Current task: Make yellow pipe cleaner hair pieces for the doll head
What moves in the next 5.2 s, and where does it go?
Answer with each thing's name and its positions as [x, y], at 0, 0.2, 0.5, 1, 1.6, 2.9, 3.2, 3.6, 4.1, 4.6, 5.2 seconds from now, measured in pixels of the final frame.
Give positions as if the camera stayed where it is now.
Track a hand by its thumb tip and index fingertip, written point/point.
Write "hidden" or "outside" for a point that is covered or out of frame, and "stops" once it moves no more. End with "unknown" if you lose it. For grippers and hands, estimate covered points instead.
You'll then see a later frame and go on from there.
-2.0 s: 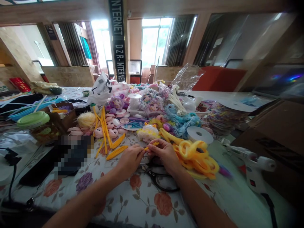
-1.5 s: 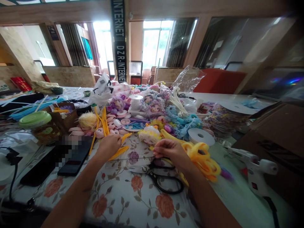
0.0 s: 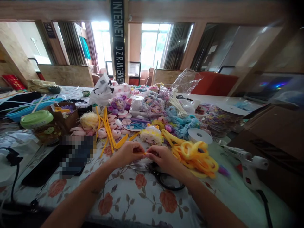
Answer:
folded yellow pipe cleaner piece: [144, 154] [142, 149] [146, 143] [145, 143] [138, 143] [148, 134] [151, 134] [144, 147] [148, 148] [149, 150] [142, 156]
folded yellow pipe cleaner piece: [122, 141] [122, 141] [122, 141] [122, 141] [122, 141] [126, 137] [123, 125] [136, 135] [150, 145] [151, 147] [144, 153]
left hand: [148, 155]/[144, 156] [145, 151]/[143, 148] [139, 140]/[139, 140] [140, 139]/[139, 139] [148, 147]/[145, 147] [121, 142]/[123, 137] [121, 130]/[121, 127] [135, 137]/[135, 134] [141, 151]/[153, 147] [146, 153]/[152, 145] [148, 150]/[152, 150]
right hand: [146, 154]/[148, 158] [149, 148]/[150, 154] [154, 144]/[155, 149] [155, 142]/[156, 149] [147, 149]/[148, 156] [158, 141]/[156, 142] [162, 139]/[161, 139] [156, 145]/[154, 144] [156, 147]/[153, 145] [154, 148]/[152, 145] [151, 149]/[153, 150]

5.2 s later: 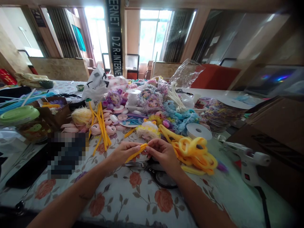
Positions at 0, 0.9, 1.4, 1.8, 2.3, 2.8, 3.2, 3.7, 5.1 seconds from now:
folded yellow pipe cleaner piece: [137, 153] [135, 153] [141, 148] [138, 150] [139, 152] [139, 149] [136, 156] [135, 158] [146, 146]
folded yellow pipe cleaner piece: [135, 153] [134, 151] [140, 147] [137, 149] [139, 151] [139, 148] [134, 154] [134, 156] [145, 143]
left hand: [142, 147]/[147, 147] [143, 148]/[146, 147] [144, 150]/[148, 146] [143, 151]/[143, 151] [141, 153]/[144, 153] [144, 150]/[144, 152] [141, 147]/[144, 145] [140, 148]/[143, 146] [141, 144]/[142, 141]
right hand: [146, 147]/[148, 147] [147, 146]/[147, 145] [147, 147]/[147, 149] [146, 148]/[146, 150] [143, 150]/[145, 152] [145, 147]/[144, 150] [145, 147]/[147, 149] [145, 147]/[146, 150] [155, 137]/[155, 141]

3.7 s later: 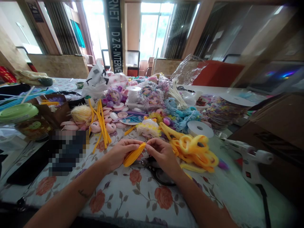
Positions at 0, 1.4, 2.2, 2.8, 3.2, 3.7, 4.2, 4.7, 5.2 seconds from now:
folded yellow pipe cleaner piece: [135, 155] [146, 143] [145, 140] [145, 141] [145, 140] [144, 142] [143, 143] [144, 141] [142, 143]
folded yellow pipe cleaner piece: [134, 153] [146, 141] [144, 138] [145, 139] [145, 138] [144, 140] [143, 142] [144, 140] [142, 141]
left hand: [140, 145]/[144, 143] [141, 142]/[142, 138] [138, 143]/[139, 138] [140, 144]/[139, 140] [138, 139]/[138, 137] [139, 139]/[139, 138] [140, 143]/[140, 142] [137, 138]/[139, 139] [136, 138]/[136, 141]
right hand: [145, 145]/[146, 147] [155, 135]/[156, 138] [157, 134]/[157, 136] [155, 137]/[159, 140] [154, 139]/[160, 140] [152, 140]/[151, 142] stops

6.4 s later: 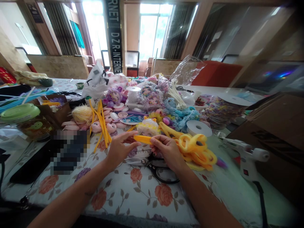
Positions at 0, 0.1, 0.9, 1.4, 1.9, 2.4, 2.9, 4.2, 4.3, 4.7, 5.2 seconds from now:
folded yellow pipe cleaner piece: [143, 140] [143, 140] [144, 140] [143, 140] [141, 138] [141, 138] [144, 138] [142, 152] [142, 153] [142, 152] [142, 149]
folded yellow pipe cleaner piece: [143, 138] [143, 138] [144, 138] [143, 138] [141, 136] [141, 136] [144, 136] [142, 151] [142, 152] [142, 151] [142, 148]
left hand: [140, 142]/[138, 133] [139, 142]/[138, 135] [137, 136]/[137, 139] [136, 136]/[136, 139] [135, 134]/[132, 137] [133, 133]/[130, 135] [135, 134]/[134, 135] [143, 152]/[141, 156] [143, 152]/[141, 156] [146, 153]/[142, 158] [146, 150]/[144, 153]
right hand: [151, 139]/[151, 141] [151, 139]/[151, 142] [151, 139]/[150, 140] [148, 140]/[148, 141] [150, 137]/[150, 143] [150, 137]/[150, 144] [152, 138]/[152, 144] [144, 152]/[145, 157] [144, 152]/[145, 157] [145, 152]/[145, 157] [147, 149]/[148, 154]

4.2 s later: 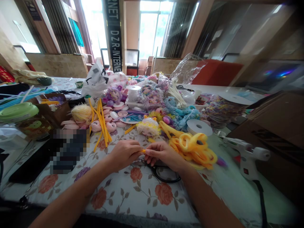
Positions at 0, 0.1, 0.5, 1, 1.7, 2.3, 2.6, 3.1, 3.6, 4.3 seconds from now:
folded yellow pipe cleaner piece: [142, 151] [142, 152] [143, 151] [142, 148] [141, 148] [141, 148] [142, 146] [144, 142] [145, 140] [147, 135]
folded yellow pipe cleaner piece: [142, 151] [142, 151] [143, 150] [142, 147] [141, 147] [141, 147] [142, 145] [144, 140] [145, 139] [147, 134]
left hand: [143, 151]/[141, 155] [143, 151]/[141, 155] [146, 153]/[142, 157] [146, 150]/[144, 152] [143, 148]/[142, 149] [147, 150]/[144, 150] [145, 147]/[141, 147] [144, 144]/[144, 146] [144, 143]/[142, 147] [138, 136]/[138, 139]
right hand: [145, 151]/[145, 157] [144, 151]/[145, 157] [145, 151]/[146, 156] [147, 148]/[148, 153] [145, 148]/[143, 152] [147, 149]/[146, 153] [146, 146]/[146, 150] [153, 140]/[154, 142] [154, 137]/[155, 138] [160, 135]/[163, 136]

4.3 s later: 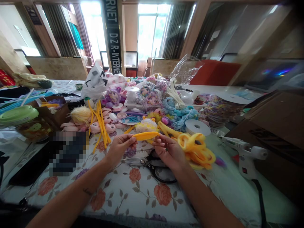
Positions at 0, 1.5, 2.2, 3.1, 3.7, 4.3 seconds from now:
folded yellow pipe cleaner piece: [145, 136] [132, 140] [138, 138] [132, 142] [124, 135] [119, 130]
folded yellow pipe cleaner piece: [145, 134] [132, 138] [138, 136] [131, 140] [123, 134] [118, 128]
doll head with pale yellow hair and yellow trim: [147, 127] [147, 127] [147, 127] [147, 127] [146, 127] [151, 132]
left hand: [136, 137]/[137, 140] [141, 143]/[140, 142] [135, 137]/[135, 136] [136, 139]/[138, 141] [127, 130]/[128, 129] [121, 125]/[121, 122]
right hand: [158, 135]/[161, 137] [141, 143]/[143, 148] [150, 138]/[149, 137] [152, 135]/[156, 124] [145, 134]/[151, 116] [155, 135]/[152, 123]

